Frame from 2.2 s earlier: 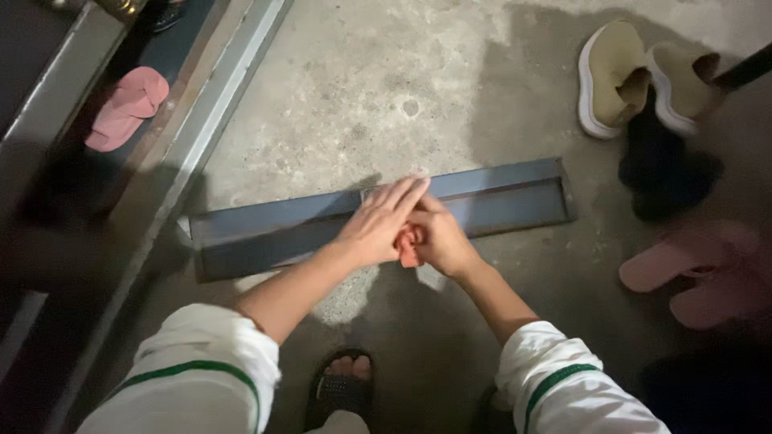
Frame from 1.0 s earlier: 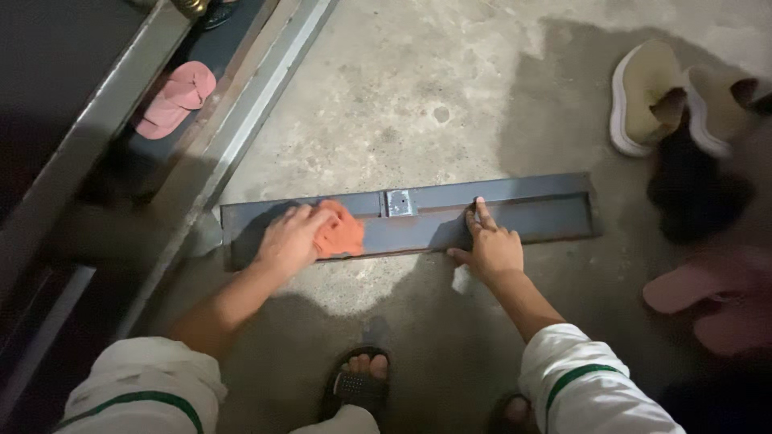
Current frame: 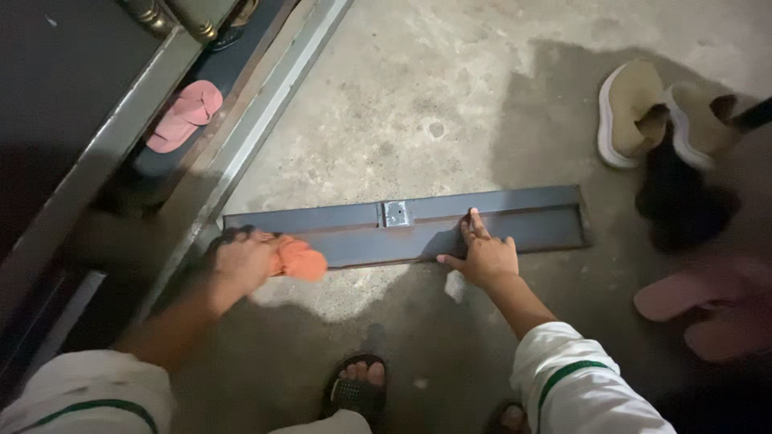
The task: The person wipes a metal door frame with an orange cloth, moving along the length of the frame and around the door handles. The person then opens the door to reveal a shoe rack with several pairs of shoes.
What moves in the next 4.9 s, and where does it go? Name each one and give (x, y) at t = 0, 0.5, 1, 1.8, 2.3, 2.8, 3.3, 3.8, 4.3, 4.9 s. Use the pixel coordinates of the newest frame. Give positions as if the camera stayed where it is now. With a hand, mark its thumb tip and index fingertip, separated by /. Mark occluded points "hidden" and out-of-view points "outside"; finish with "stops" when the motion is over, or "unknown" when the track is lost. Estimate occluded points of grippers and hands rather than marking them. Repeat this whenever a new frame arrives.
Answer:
orange cloth: (293, 257) (324, 233) (348, 215) (455, 223) (373, 209) (336, 207) (347, 213) (317, 205) (359, 224) (414, 228)
long grey metal panel: (405, 230) (401, 227) (411, 219) (426, 229) (427, 233) (428, 233) (427, 231) (427, 229) (427, 232) (436, 230)
left hand: (268, 261)/(280, 242) (327, 244)/(319, 224) (355, 227)/(349, 204) (446, 250)/(463, 219) (361, 239)/(369, 203) (346, 235)/(353, 200) (359, 227)/(361, 201) (328, 218)/(326, 177) (381, 236)/(373, 213) (440, 221)/(429, 201)
right hand: (441, 263)/(466, 219) (461, 264)/(468, 242) (474, 241)/(479, 222) (485, 251)/(501, 209) (484, 246)/(489, 223) (480, 248)/(492, 225) (480, 245)/(501, 230) (478, 249)/(500, 234) (478, 246)/(499, 229) (454, 256)/(495, 179)

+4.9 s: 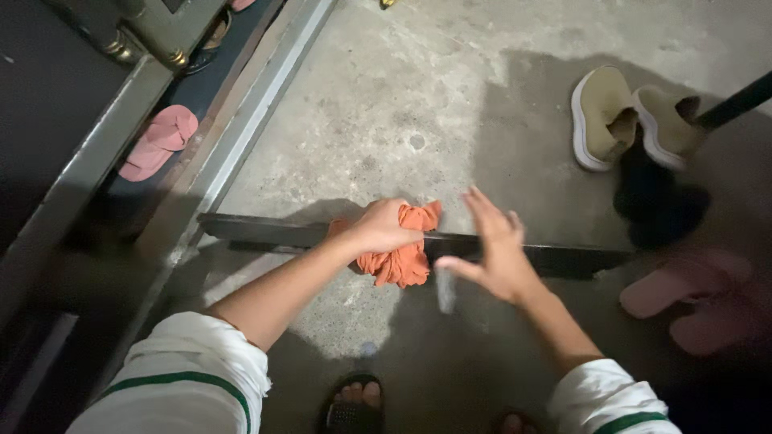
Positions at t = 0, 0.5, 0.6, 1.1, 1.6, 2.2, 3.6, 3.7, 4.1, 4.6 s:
orange cloth: (396, 245) (380, 255) (373, 258) (423, 243) (494, 222) (464, 233) (544, 237) (543, 237) (505, 229) (479, 224)
long grey metal panel: (416, 245) (417, 257) (413, 255) (408, 253) (410, 256) (415, 251) (420, 251) (421, 251) (420, 251) (409, 259)
left hand: (420, 235)/(408, 216) (395, 224)/(397, 181) (392, 227)/(392, 193) (371, 229)/(369, 215) (396, 264)/(377, 230) (405, 263)/(376, 235) (406, 260)/(371, 244) (404, 259)/(370, 243) (407, 261)/(374, 243) (407, 264)/(379, 231)
right hand: (435, 269)/(467, 191) (389, 278)/(380, 207) (389, 282)/(374, 212) (438, 256)/(423, 207) (509, 213)/(532, 184) (425, 267)/(446, 234) (573, 231)/(602, 244) (570, 229)/(590, 236) (497, 223)/(522, 240) (536, 194)/(502, 186)

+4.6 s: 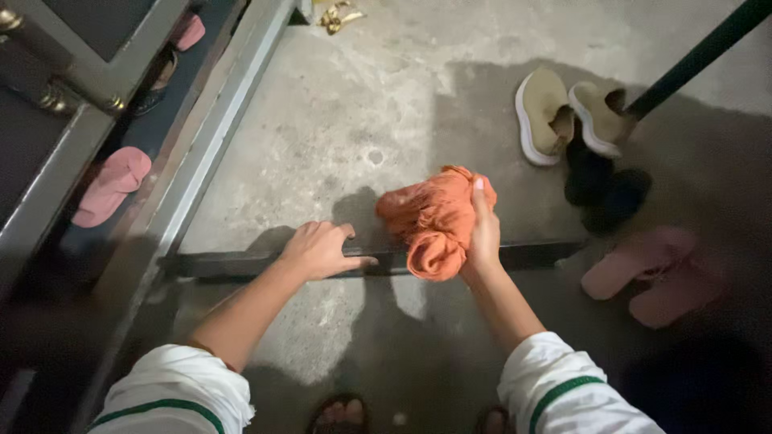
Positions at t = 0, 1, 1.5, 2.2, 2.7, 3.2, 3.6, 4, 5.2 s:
orange cloth: (437, 221) (448, 236) (440, 243) (403, 253) (360, 266) (370, 267) (412, 258) (470, 249) (443, 266)
long grey metal panel: (376, 262) (370, 245) (371, 247) (378, 243) (378, 241) (380, 241) (379, 234) (382, 240) (389, 247)
left hand: (373, 266)/(346, 238) (369, 235)/(355, 221) (361, 229)/(356, 220) (347, 232)/(332, 218) (322, 248)/(330, 221) (319, 251)/(334, 216) (322, 261)/(332, 216) (325, 259)/(335, 219) (338, 254)/(342, 220)
right hand: (484, 187)/(455, 183) (487, 223)/(470, 232) (454, 237)/(462, 233) (390, 281)/(388, 271) (330, 298)/(328, 290) (373, 288)/(368, 271) (445, 273)/(437, 249) (513, 264)/(518, 242) (464, 279)/(464, 264)

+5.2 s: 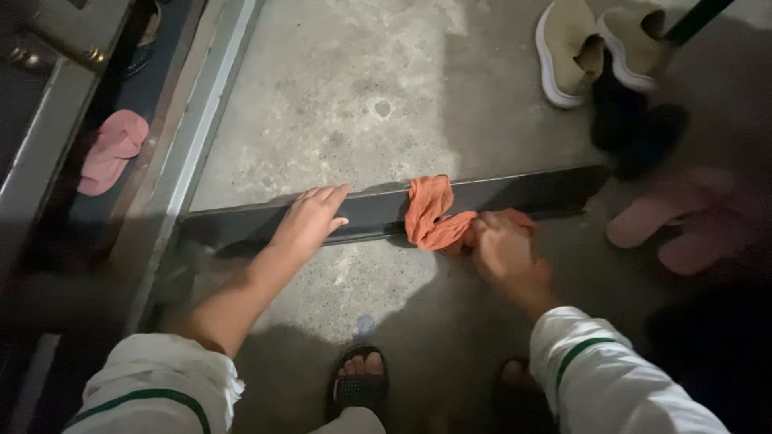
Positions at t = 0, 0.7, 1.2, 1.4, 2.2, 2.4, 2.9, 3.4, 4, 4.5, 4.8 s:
orange cloth: (452, 225) (375, 237) (361, 252) (361, 252) (365, 260) (359, 262) (299, 263) (276, 261) (241, 278) stops
long grey metal panel: (396, 211) (393, 212) (382, 215) (386, 211) (381, 211) (383, 210) (386, 211) (393, 211) (378, 215) (376, 211) (379, 202)
left hand: (343, 223)/(344, 186) (342, 221)/(345, 185) (329, 213)/(338, 186) (338, 226)/(337, 199) (345, 260)/(353, 233) (324, 257)/(332, 238) (264, 258)/(261, 247) (219, 254)/(221, 249) (312, 225)/(305, 194) (309, 217)/(305, 198) (316, 193)/(316, 174)
right hand: (475, 237)/(474, 222) (353, 264)/(346, 247) (364, 207)/(367, 163) (380, 213)/(372, 184) (389, 219)/(380, 187) (389, 218)/(381, 189) (390, 219)/(383, 189) (392, 223)/(390, 190) (387, 229)/(376, 188) (416, 209)/(405, 195) (427, 205)/(414, 188)

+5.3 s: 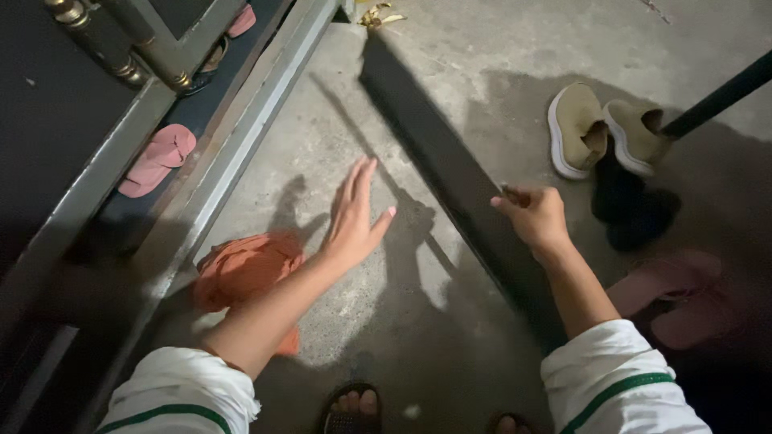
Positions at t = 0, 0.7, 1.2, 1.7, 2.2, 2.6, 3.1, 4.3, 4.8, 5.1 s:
long grey metal panel: (470, 193) (429, 200) (361, 213) (312, 210) (282, 206) (256, 198) (245, 165) (232, 157) (283, 148) (242, 155)
left hand: (392, 210)/(369, 157) (389, 212)/(378, 232) (325, 227)/(313, 246) (281, 227)/(272, 244) (259, 224)/(247, 244) (232, 218)/(229, 231) (192, 284)/(220, 280) (170, 320)/(166, 308) (178, 325)/(180, 336) (202, 305)/(197, 308)
right hand: (496, 202)/(504, 190) (463, 180)/(457, 174) (386, 200)/(403, 201) (331, 223)/(350, 208) (300, 216)/(321, 202) (270, 242)/(272, 235) (277, 212)/(282, 205) (267, 203)/(269, 209) (301, 187)/(301, 187) (280, 203)/(278, 197)

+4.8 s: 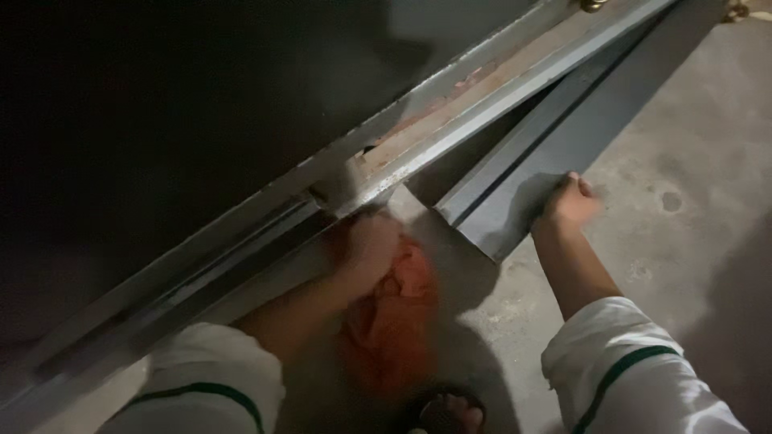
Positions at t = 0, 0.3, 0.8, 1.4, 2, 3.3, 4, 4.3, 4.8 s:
long grey metal panel: (579, 124) (562, 116) (565, 106) (574, 102) (549, 104) stops
left hand: (392, 228)/(386, 236) (430, 229)/(420, 227) (440, 211)/(460, 184) (440, 190)/(452, 166) (406, 158)/(407, 114) (387, 195)/(342, 143) (407, 182)/(348, 145) (406, 174)/(349, 138) (397, 174)/(356, 135)
right hand: (566, 173)/(562, 172) (535, 176)/(535, 169) (502, 164)/(485, 161) (500, 129)/(512, 106) (445, 126)/(453, 98) (378, 147)/(369, 143) (367, 142)/(351, 144) (370, 137)/(355, 144) (373, 140)/(364, 147)

